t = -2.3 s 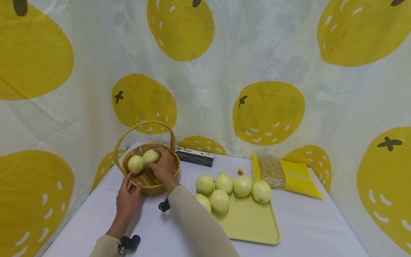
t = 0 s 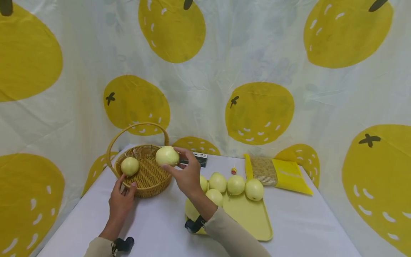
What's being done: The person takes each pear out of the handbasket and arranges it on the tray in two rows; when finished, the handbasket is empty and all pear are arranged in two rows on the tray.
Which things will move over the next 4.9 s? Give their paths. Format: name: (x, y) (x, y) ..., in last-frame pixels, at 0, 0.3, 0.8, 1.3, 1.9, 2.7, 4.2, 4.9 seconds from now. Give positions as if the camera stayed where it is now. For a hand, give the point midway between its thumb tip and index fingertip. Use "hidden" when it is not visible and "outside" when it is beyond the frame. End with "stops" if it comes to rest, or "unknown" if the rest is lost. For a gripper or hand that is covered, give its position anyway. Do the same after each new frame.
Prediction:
pale yellow pear: (167, 157) (177, 162) (190, 168) (206, 175) (225, 188) (232, 198) (232, 202) (236, 202)
right hand: (171, 157) (181, 161) (194, 168) (211, 175) (231, 187) (238, 198) (242, 207) (245, 205)

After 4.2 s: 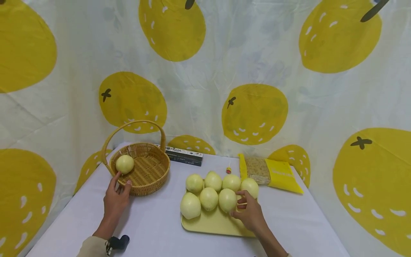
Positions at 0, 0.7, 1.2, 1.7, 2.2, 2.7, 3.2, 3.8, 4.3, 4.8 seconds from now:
right hand: (237, 205) (240, 203) (232, 189) (208, 178) (185, 169) (160, 165) (143, 159) (135, 156) (132, 157) (136, 159)

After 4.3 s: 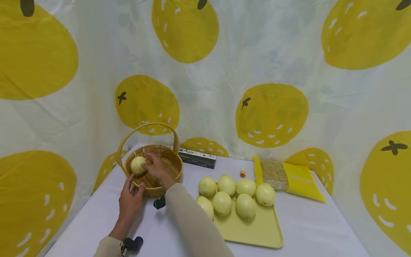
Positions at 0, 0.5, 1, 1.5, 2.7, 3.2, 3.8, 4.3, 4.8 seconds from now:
pale yellow pear: (139, 166) (144, 163) (147, 169) (148, 168) (147, 159) (153, 159) (174, 167) (197, 177) (223, 185)
right hand: (146, 159) (149, 161) (151, 161) (150, 167) (149, 157) (154, 157) (176, 167) (200, 177) (227, 185)

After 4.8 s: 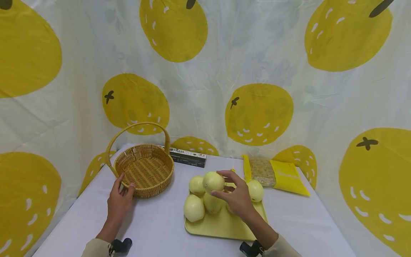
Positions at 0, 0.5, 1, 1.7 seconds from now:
pale yellow pear: (213, 183) (235, 187) (253, 192) (256, 204)
right hand: (218, 183) (239, 187) (258, 192) (261, 205)

